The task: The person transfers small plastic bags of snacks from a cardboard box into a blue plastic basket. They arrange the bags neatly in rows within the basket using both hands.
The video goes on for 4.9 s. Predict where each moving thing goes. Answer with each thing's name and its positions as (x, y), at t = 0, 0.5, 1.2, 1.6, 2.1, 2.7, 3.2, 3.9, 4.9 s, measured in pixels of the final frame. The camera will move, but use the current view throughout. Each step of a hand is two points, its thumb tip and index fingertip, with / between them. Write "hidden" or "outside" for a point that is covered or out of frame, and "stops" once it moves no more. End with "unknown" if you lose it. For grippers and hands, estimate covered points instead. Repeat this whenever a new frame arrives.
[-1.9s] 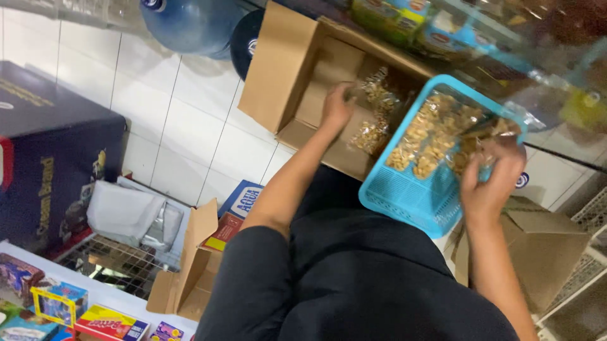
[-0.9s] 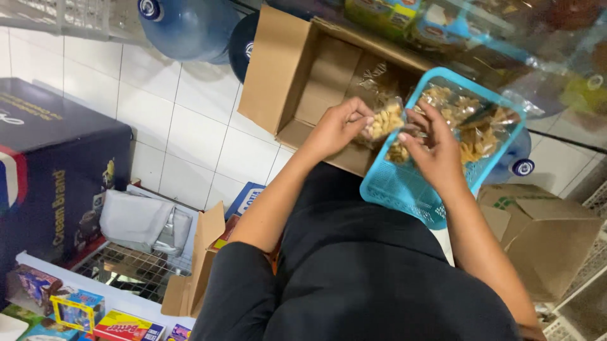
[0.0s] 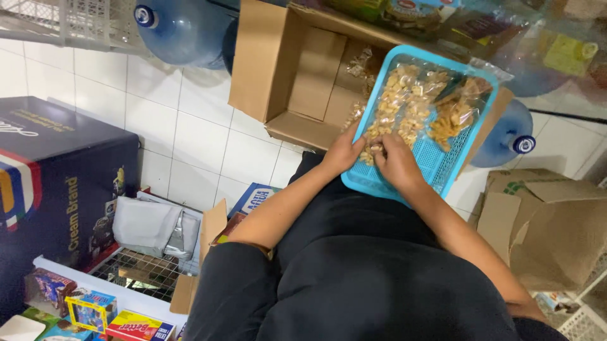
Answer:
blue plastic basket: (420, 125) (336, 97) (317, 68) (310, 64) (318, 59) (324, 59) (326, 77) (312, 70) (304, 75)
clear bag of brown chips: (453, 118) (365, 77) (348, 56) (349, 52) (363, 45) (364, 48) (356, 65) (346, 64) (348, 63)
small clear bag of nuts: (374, 147) (295, 124) (276, 90) (277, 98) (286, 90) (290, 88) hidden hidden hidden
small clear bag of nuts: hidden hidden hidden hidden (382, 69) (397, 96) (315, 113) (302, 101) (304, 100)
left hand: (364, 136)/(364, 115) (281, 115)/(282, 102) (271, 91)/(259, 65) (265, 92)/(258, 72) (280, 103)/(252, 51) (293, 108)/(287, 63) (286, 104)/(293, 89) (279, 114)/(307, 103) (276, 113)/(306, 103)
right hand: (375, 151)/(376, 142) (302, 127)/(298, 116) (279, 98)/(277, 83) (394, 77)/(393, 68) (380, 75)/(398, 62) (408, 101)/(406, 96) (318, 112)/(318, 103) (305, 105)/(317, 84) (374, 78)/(381, 62)

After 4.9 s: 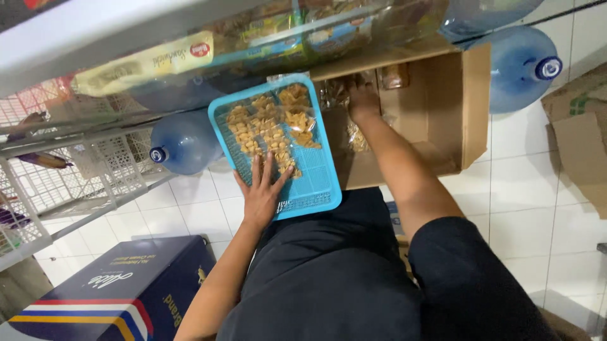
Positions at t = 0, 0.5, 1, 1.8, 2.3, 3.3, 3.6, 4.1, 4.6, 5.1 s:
blue plastic basket: (276, 148) (278, 148) (280, 149) (288, 143) (290, 149) (282, 153) (282, 153) (278, 148) (273, 149) (282, 134)
clear bag of brown chips: (302, 124) (301, 125) (298, 129) (305, 125) (301, 134) (297, 133) (297, 133) (299, 129) (296, 128) (304, 110)
small clear bag of nuts: (287, 166) (289, 166) (287, 172) (291, 172) (289, 177) (273, 164) (273, 164) (277, 158) (284, 167) (285, 139)
small clear bag of nuts: (353, 93) (363, 115) (339, 154) (345, 144) (328, 160) (278, 193) (271, 184) (269, 180) (267, 170) (265, 159)
left hand: (271, 186)/(291, 167) (287, 187)/(294, 167) (285, 198)/(288, 171) (283, 195)/(286, 169) (278, 193)/(262, 156) (278, 197)/(274, 171) (270, 193)/(266, 182) (272, 198)/(263, 168) (281, 186)/(276, 160) (312, 176)/(317, 158)
right hand: (353, 103)/(353, 86) (363, 109)/(364, 101) (322, 160)/(331, 160) (329, 149)/(338, 153) (341, 156)/(335, 140) (281, 184)/(277, 177) (281, 184)/(282, 173) (273, 176)/(277, 167) (359, 124)/(351, 116) (313, 109)/(307, 98)

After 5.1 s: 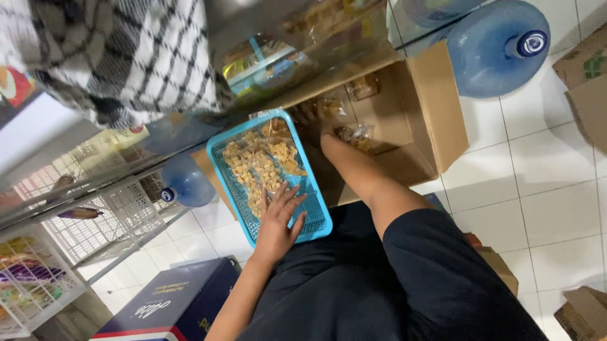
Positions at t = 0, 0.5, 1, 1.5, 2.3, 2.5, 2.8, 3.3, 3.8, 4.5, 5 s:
blue plastic basket: (268, 178) (262, 178) (265, 198) (281, 193) (280, 183) (279, 182) (273, 188) (275, 191) (277, 205) (277, 205) (283, 206)
clear bag of brown chips: (285, 153) (277, 153) (281, 172) (290, 176) (299, 162) (299, 161) (292, 166) (296, 168) (295, 174) (295, 174) (300, 182)
small clear bag of nuts: hidden hidden (246, 216) (259, 216) hidden hidden hidden hidden (260, 220) hidden hidden
small clear bag of nuts: (272, 183) (268, 192) (264, 201) (283, 207) (280, 203) (280, 202) (279, 201) (281, 204) (277, 207) (278, 211) (279, 213)
small clear bag of nuts: (258, 202) (254, 206) (252, 229) (264, 231) hidden hidden hidden hidden (265, 233) hidden hidden
small clear bag of nuts: hidden (334, 114) (322, 208) (301, 215) (287, 207) (289, 211) (285, 216) (287, 217) hidden hidden hidden
small clear bag of nuts: hidden hidden hidden hidden hidden hidden (344, 140) (354, 146) (325, 214) (274, 233) (285, 229)
left hand: (304, 214)/(305, 196) (308, 204)/(309, 187) (310, 211)/(312, 199) (277, 246)/(255, 225) (284, 226)/(290, 207) (279, 222)/(289, 204) (278, 226)/(270, 201) (277, 217)/(260, 194) (312, 212)/(323, 193) (272, 231)/(277, 216) (270, 239)/(236, 216)
right hand: (304, 133)/(297, 122) (339, 129)/(336, 119) (330, 199)/(329, 190) (303, 209)/(300, 200) (295, 212)/(293, 194) (337, 174)/(335, 170) (346, 153)/(346, 145) (351, 148)/(352, 146) (337, 229)/(331, 226) (282, 241)/(270, 222) (294, 228)/(293, 222)

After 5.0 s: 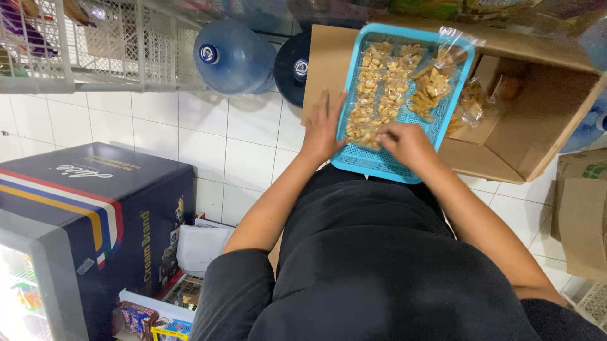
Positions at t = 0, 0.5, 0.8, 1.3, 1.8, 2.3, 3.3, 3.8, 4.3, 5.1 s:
blue plastic basket: (403, 103) (400, 97) (397, 93) (390, 96) (394, 94) (424, 103) (416, 111) (403, 107) (413, 108) (430, 125)
clear bag of brown chips: (431, 89) (432, 84) (431, 82) (423, 83) (428, 80) (462, 87) (451, 100) (439, 96) (449, 98) (470, 107)
small clear bag of nuts: (388, 110) (387, 111) (386, 112) (385, 113) (389, 110) hidden hidden (398, 125) (406, 128) hidden
small clear bag of nuts: hidden hidden hidden (377, 129) (382, 128) (413, 130) (396, 137) (389, 140) (399, 141) hidden
small clear bag of nuts: (366, 134) (354, 132) (361, 129) (360, 131) (363, 130) hidden hidden hidden hidden hidden
small clear bag of nuts: hidden hidden hidden hidden (436, 106) (456, 130) (392, 148) (387, 154) (398, 154) hidden
small clear bag of nuts: hidden hidden hidden hidden hidden hidden hidden hidden (467, 113) (457, 159)
left hand: (347, 136)/(343, 88) (345, 118)/(346, 86) (354, 138)/(366, 98) (351, 127)/(356, 90) (354, 122)/(354, 88) (431, 141)/(433, 95) (370, 150)/(386, 109) (370, 147)/(392, 117) (378, 139)/(389, 106) (450, 156)/(457, 141)
right hand: (378, 137)/(378, 132) (355, 135)/(357, 129) (378, 135)/(375, 116) (414, 106)/(413, 106) (432, 106)/(432, 105) (474, 138)/(480, 132) (397, 146)/(401, 141) (464, 117)/(464, 116) (460, 122)/(460, 125) (485, 155)/(480, 137)

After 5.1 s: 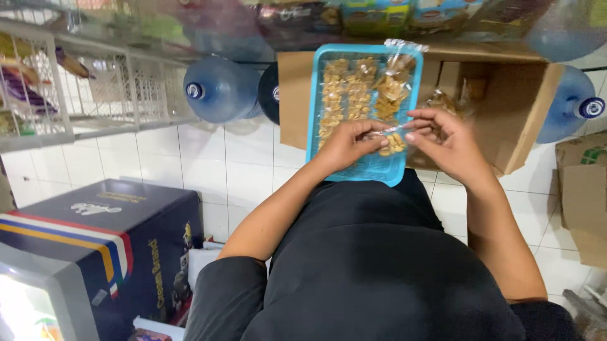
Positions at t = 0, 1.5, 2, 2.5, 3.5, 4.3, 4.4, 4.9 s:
blue plastic basket: (363, 114) (360, 107) (363, 106) (369, 102) (379, 112) (373, 108) stops
clear bag of brown chips: (392, 92) (393, 92) (396, 90) (401, 87) (407, 95) stops
small clear bag of nuts: hidden (357, 136) (368, 135) (374, 134) stops
small clear bag of nuts: (392, 142) (332, 152) (339, 151) hidden hidden hidden hidden hidden
small clear bag of nuts: hidden hidden (399, 120) (446, 123) (362, 154) (362, 155) (366, 154) (369, 155)
left hand: (385, 141)/(391, 126) (323, 153)/(316, 111) (327, 142)/(318, 96) (353, 133)/(351, 103) (343, 150)/(347, 144) (355, 152)/(371, 127) (354, 153)/(370, 126) (357, 151)/(362, 118)
right hand: (412, 135)/(408, 119) (433, 114)/(431, 109) (390, 128)/(391, 126) (453, 125)/(449, 122) (372, 154)/(376, 148) (370, 156)/(374, 139) (394, 142)/(397, 129) (451, 125)/(453, 123)

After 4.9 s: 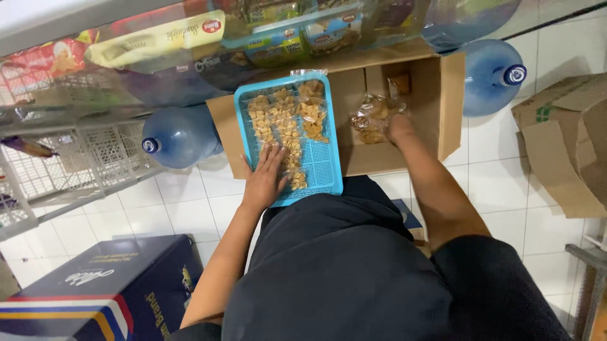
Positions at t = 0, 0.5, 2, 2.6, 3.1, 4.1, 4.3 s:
small clear bag of nuts: hidden (266, 162) hidden hidden hidden (257, 167) (254, 160)
small clear bag of nuts: hidden (270, 184) hidden hidden hidden (260, 189) (258, 184)
small clear bag of nuts: hidden (273, 189) hidden hidden hidden (261, 197) (259, 192)
clear bag of golden chips: (376, 129) (365, 141) (315, 140) (316, 142) (314, 140) (312, 138) (311, 133)
clear bag of orange chips: (377, 107) hidden (370, 115) (388, 123) (318, 153) (312, 157) (313, 149)
left hand: (287, 177)/(282, 148) (347, 162)/(335, 125) (306, 177)/(301, 142) (301, 157)/(286, 130) (310, 156)/(307, 139) (255, 164)/(248, 151) (254, 158)/(246, 145)
right hand: (388, 128)/(390, 126) (387, 124)/(382, 115) (382, 121)/(387, 110) (399, 136)/(401, 133) (322, 176)/(332, 165) (308, 171)/(323, 135) (312, 158)/(331, 130)

